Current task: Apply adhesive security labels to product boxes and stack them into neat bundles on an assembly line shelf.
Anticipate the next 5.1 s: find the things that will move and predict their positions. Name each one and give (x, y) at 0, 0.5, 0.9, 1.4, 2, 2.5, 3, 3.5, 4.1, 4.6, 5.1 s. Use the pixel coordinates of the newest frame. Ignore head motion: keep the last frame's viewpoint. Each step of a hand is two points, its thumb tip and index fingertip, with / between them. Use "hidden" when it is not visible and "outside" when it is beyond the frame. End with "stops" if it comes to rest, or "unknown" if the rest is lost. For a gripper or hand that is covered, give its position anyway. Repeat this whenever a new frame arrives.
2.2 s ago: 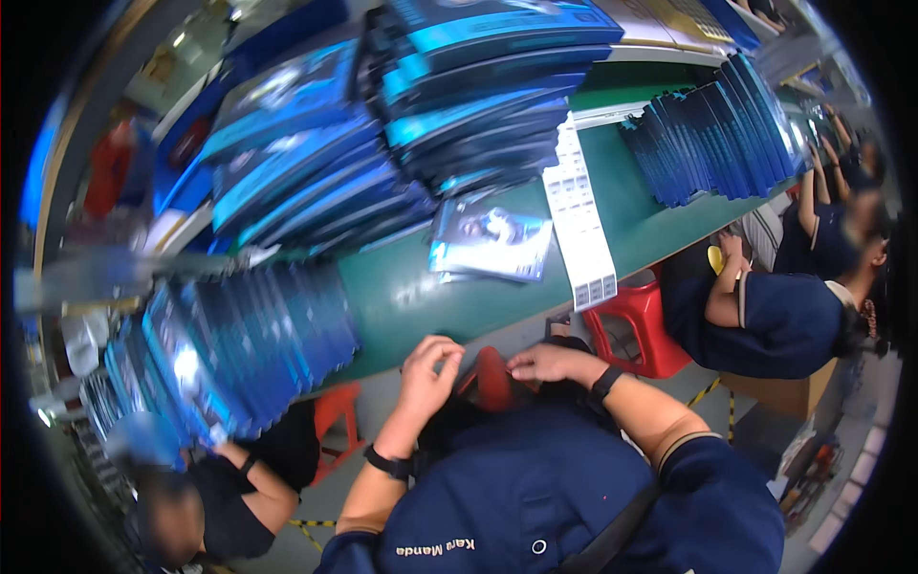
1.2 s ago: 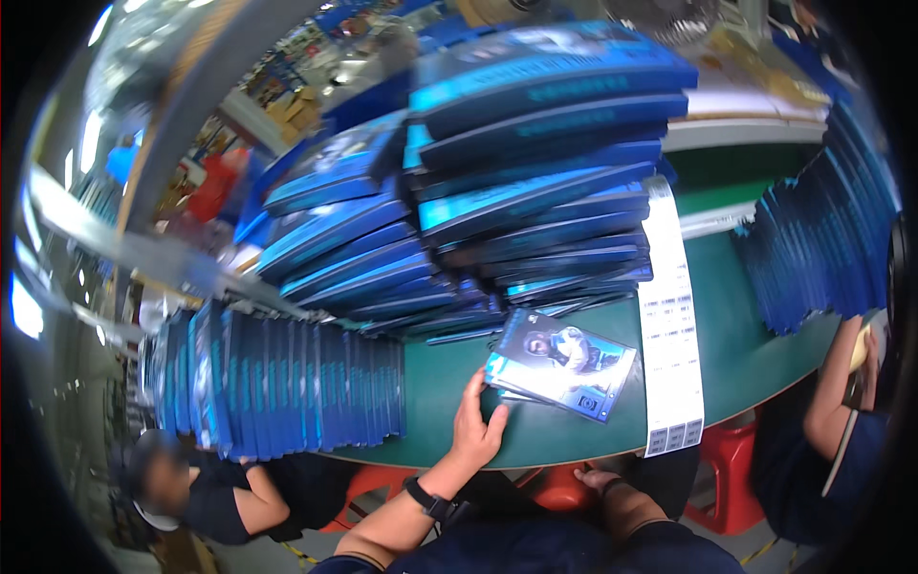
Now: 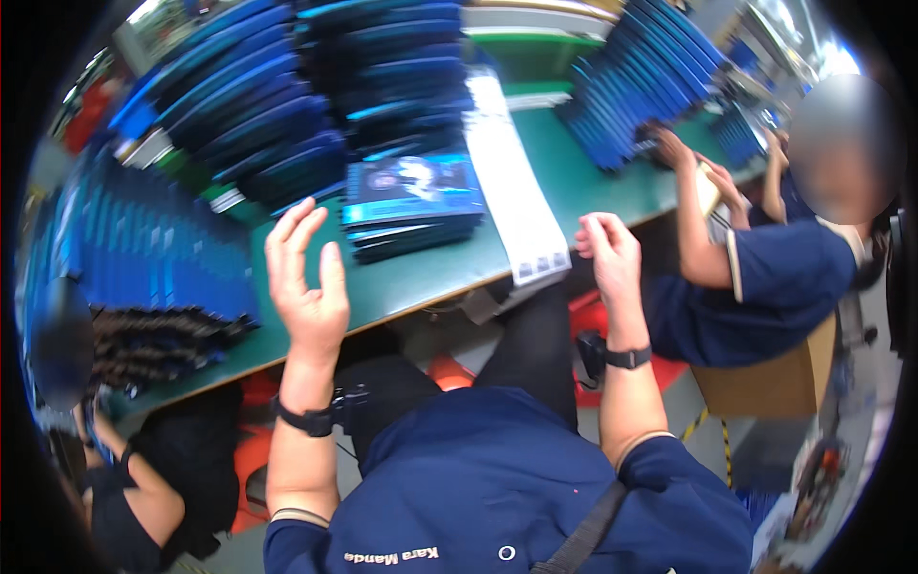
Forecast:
white label strip: (512, 179) (526, 188) (530, 158) (522, 158) (519, 152) (516, 154) (514, 148) (524, 159) stops
blue battery box: (412, 188) (412, 188) (412, 188) (412, 188) (412, 188) (412, 188) (412, 188) (427, 193) (459, 215) (452, 216) (493, 203)
small security label: hidden hidden hidden hidden hidden hidden hidden (602, 200) (514, 210) (512, 212) (524, 209)
small security label: hidden hidden hidden hidden hidden hidden (543, 163) (621, 131) (535, 144) (513, 138) (526, 145)
small security label: hidden hidden hidden hidden (553, 188) (551, 180) (550, 171) (643, 123) (525, 133) (524, 143) (546, 127)
left hand: (333, 245)/(328, 213) (544, 263)/(555, 208) (561, 225)/(558, 209) (546, 213)/(540, 221) (552, 219)/(550, 231) (553, 226)/(551, 235) (561, 248)/(550, 243) (452, 153)/(426, 160) (463, 191)/(440, 162) (486, 274)/(498, 207) (502, 286)/(518, 229)
right hand: (587, 219)/(580, 220) (575, 256)/(575, 234) (592, 216)/(588, 199) (579, 224)/(582, 213) (566, 222)/(563, 191) (571, 213)/(580, 155) (573, 217)/(558, 173) (617, 191)/(652, 142) (528, 201)/(542, 148) (526, 203)/(530, 151) (530, 188)/(554, 140)

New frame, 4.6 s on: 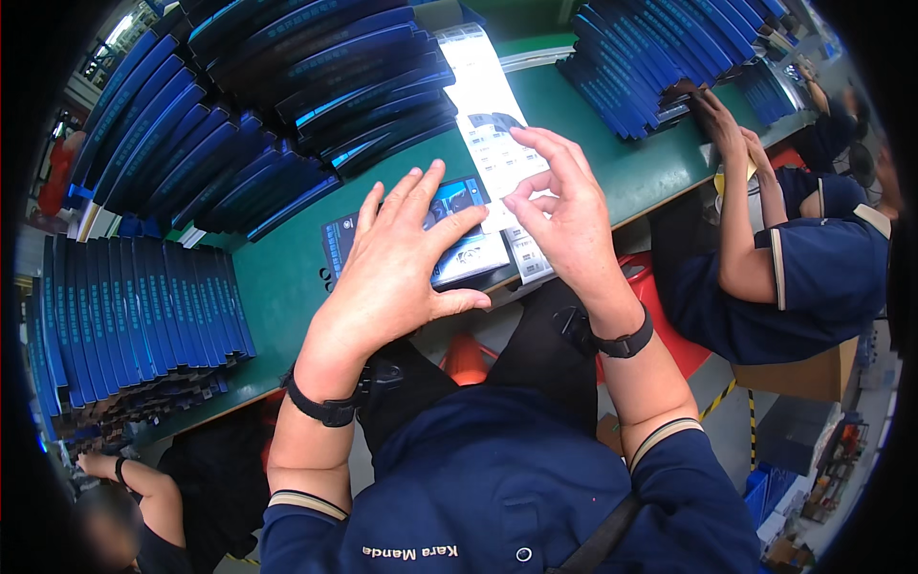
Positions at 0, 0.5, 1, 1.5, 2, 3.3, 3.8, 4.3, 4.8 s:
blue battery box: (413, 241) (435, 248) (318, 268) (289, 302) (316, 330) stops
blue battery box: hidden hidden (412, 249) (412, 249) (412, 249) (430, 306) (284, 324) (280, 335) (280, 335)
blue battery box: hidden hidden hidden hidden hidden (431, 225) (431, 225) (423, 249) (442, 272)
small security label: (496, 217) (503, 227) (327, 269) (317, 269) (308, 270) stops
small security label: (485, 122) (501, 138) (467, 141) (486, 216) (484, 213) (462, 290) (291, 269) stops
small security label: (505, 122) (528, 103) (538, 88) (489, 126) (482, 129) (433, 134) (487, 219) (485, 218) (485, 247)
left hand: (472, 293)/(479, 211) (486, 319)/(499, 253) (366, 328)/(317, 229) (327, 305)/(303, 243) (312, 260)/(287, 211) (453, 352)/(428, 265) (313, 310)/(278, 250) (462, 288)/(474, 223) (489, 332)/(481, 240)
right hand: (515, 200)/(513, 134) (509, 196)/(542, 119) (481, 221)/(547, 108) (501, 201)/(511, 133) (500, 199)/(504, 134) (448, 259)/(452, 170) (502, 210)/(512, 210) (499, 206)/(508, 206) (487, 217)/(480, 176)

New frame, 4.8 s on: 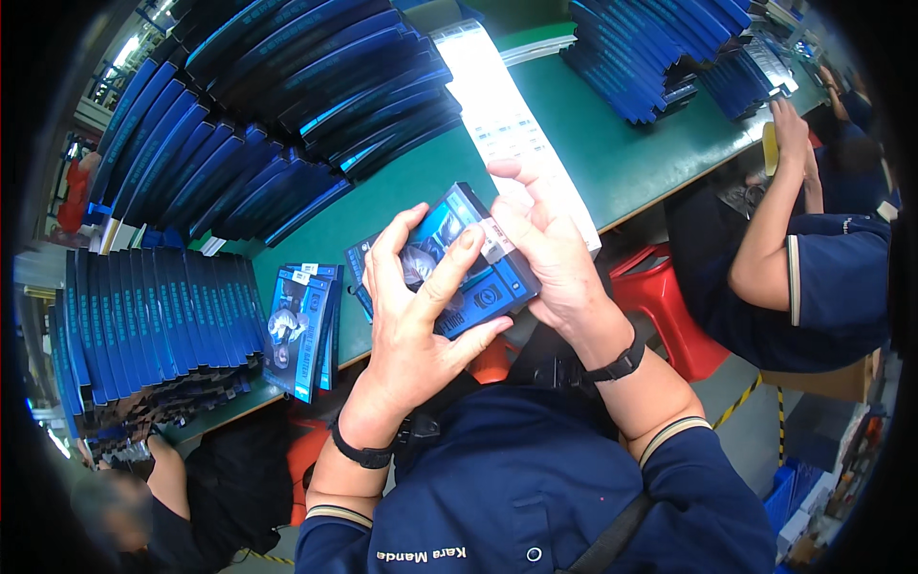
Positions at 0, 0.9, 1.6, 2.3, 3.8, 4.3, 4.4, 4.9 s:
white label strip: (505, 129) (505, 129) (519, 108) (521, 117) (518, 133) stops
blue battery box: (445, 265) (286, 328) stops
blue battery box: hidden (428, 250) (428, 250) (428, 250) (423, 253) (427, 254) (428, 255) (464, 272)
small security label: (493, 240) hidden (291, 274) stops
small security label: hidden hidden hidden hidden (487, 223) (491, 222) (496, 219) (500, 261)
small security label: hidden hidden hidden hidden hidden hidden (506, 147) (423, 201)
small security label: hidden hidden hidden (575, 121) (482, 149) (501, 139) (505, 121) (467, 145)
left hand: (500, 325)/(483, 233) (400, 288)/(369, 207) (561, 175)/(556, 170) (575, 190)/(573, 192) (465, 272)/(456, 248) (472, 288)/(479, 236) (477, 293)/(484, 243) (510, 329)/(487, 234)
right hand: (491, 209)/(484, 169) (589, 238)/(595, 242) (598, 164)/(598, 146) (601, 185)/(597, 135) (507, 208)/(500, 147) (504, 201)/(510, 144) (501, 200)/(524, 136) (471, 235)/(482, 165)

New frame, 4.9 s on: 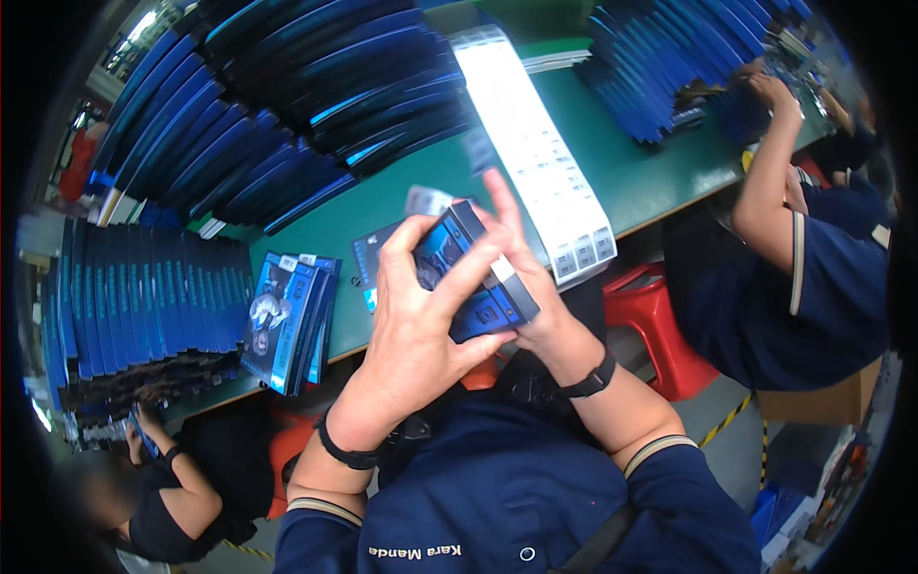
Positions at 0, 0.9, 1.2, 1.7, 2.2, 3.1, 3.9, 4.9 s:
blue battery box: (462, 276) (271, 327) (271, 327) (271, 327) (271, 327) hidden hidden hidden
blue battery box: (376, 261) (428, 251) (429, 253) (445, 262) (368, 281) (278, 320) (268, 324) (268, 324)
blue battery box: hidden hidden hidden hidden outside outside (433, 265) (435, 273)
small security label: (501, 267) (281, 267) (281, 267) (281, 267) hidden hidden hidden hidden
small security label: (427, 201) (489, 228) (491, 228) (496, 235) (405, 264) hidden (280, 262) (280, 262)
small security label: (478, 149) (504, 155) (497, 157) (503, 155) (478, 114) outside (540, 198) (499, 243)
left hand: (505, 335)/(491, 238) (461, 286)/(452, 214) (477, 291)/(481, 225) (486, 310)/(492, 249) (409, 339)/(398, 255) (341, 326)/(314, 253) (435, 295)/(440, 243) (480, 309)/(487, 248)
right hand: (474, 239)/(490, 170) (503, 217)/(518, 161) (503, 216)/(516, 163) (501, 213)/(522, 158) (457, 219)/(495, 121) outside (518, 221)/(524, 192) (507, 230)/(515, 230)

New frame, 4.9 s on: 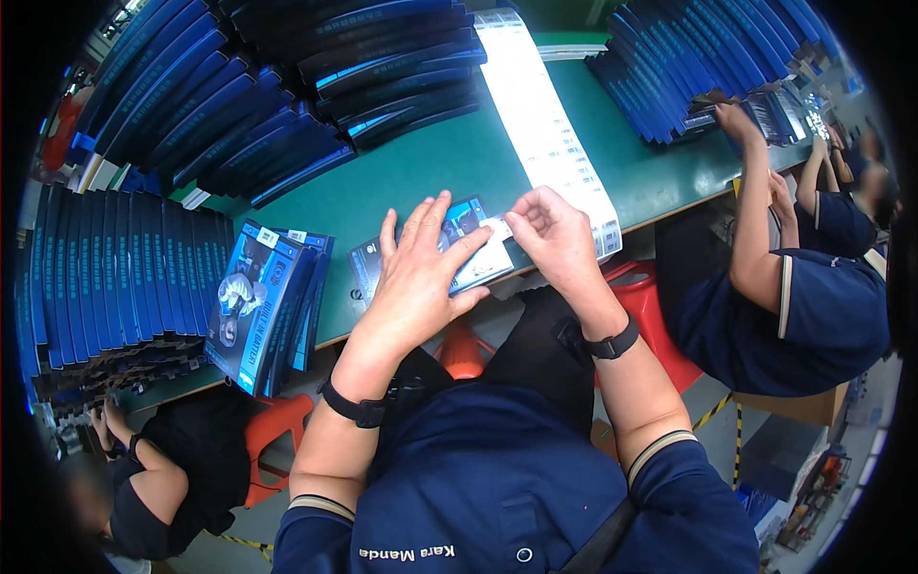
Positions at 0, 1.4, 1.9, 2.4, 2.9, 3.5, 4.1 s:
bundle of labeled blue boxes: hidden (293, 285) (292, 323) (209, 353) hidden hidden hidden
small security label: (496, 228) (331, 203) (346, 265) (389, 399) hidden hidden hidden
left hand: (476, 295)/(489, 233) (408, 393)/(391, 341) (288, 377)/(322, 345) (201, 459)/(198, 355) unknown
right hand: (508, 216)/(517, 215) (254, 171)/(250, 211) (334, 296)/(313, 266) (324, 516)/(266, 256) unknown

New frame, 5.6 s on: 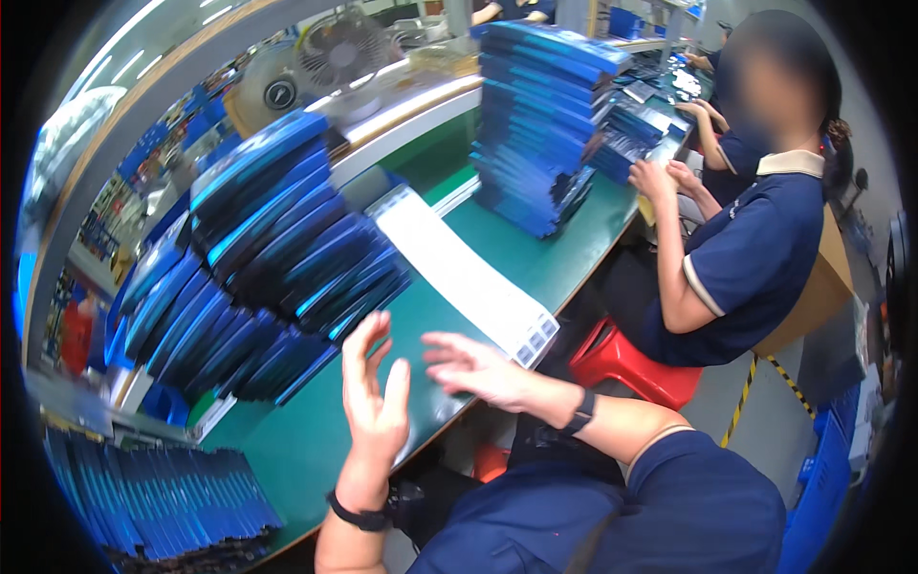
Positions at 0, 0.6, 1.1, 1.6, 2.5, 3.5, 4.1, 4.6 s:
white label strip: (462, 276) (462, 276) (462, 276) (462, 276) (462, 276) (482, 300) (464, 278) (459, 279)
stack of blue battery boxes: (548, 79) (535, 84) (535, 84) (495, 201) (380, 356) stops
small security label: hidden hidden hidden hidden hidden hidden (547, 323) (499, 281)
left hand: (396, 361)/(368, 313) (457, 48)/(474, 85) (455, 53)/(474, 87) (371, 241)/(411, 233) (464, 483)/(447, 449) (551, 384)/(533, 347) (521, 328)/(522, 324) (516, 329)/(520, 330)
right hand: (436, 374)/(428, 332) (609, 80)/(596, 108) (601, 63)/(563, 72) (593, 176)/(551, 169) (578, 283)/(570, 293) (574, 359)/(560, 335) (555, 319)/(549, 311) (539, 318)/(524, 291)

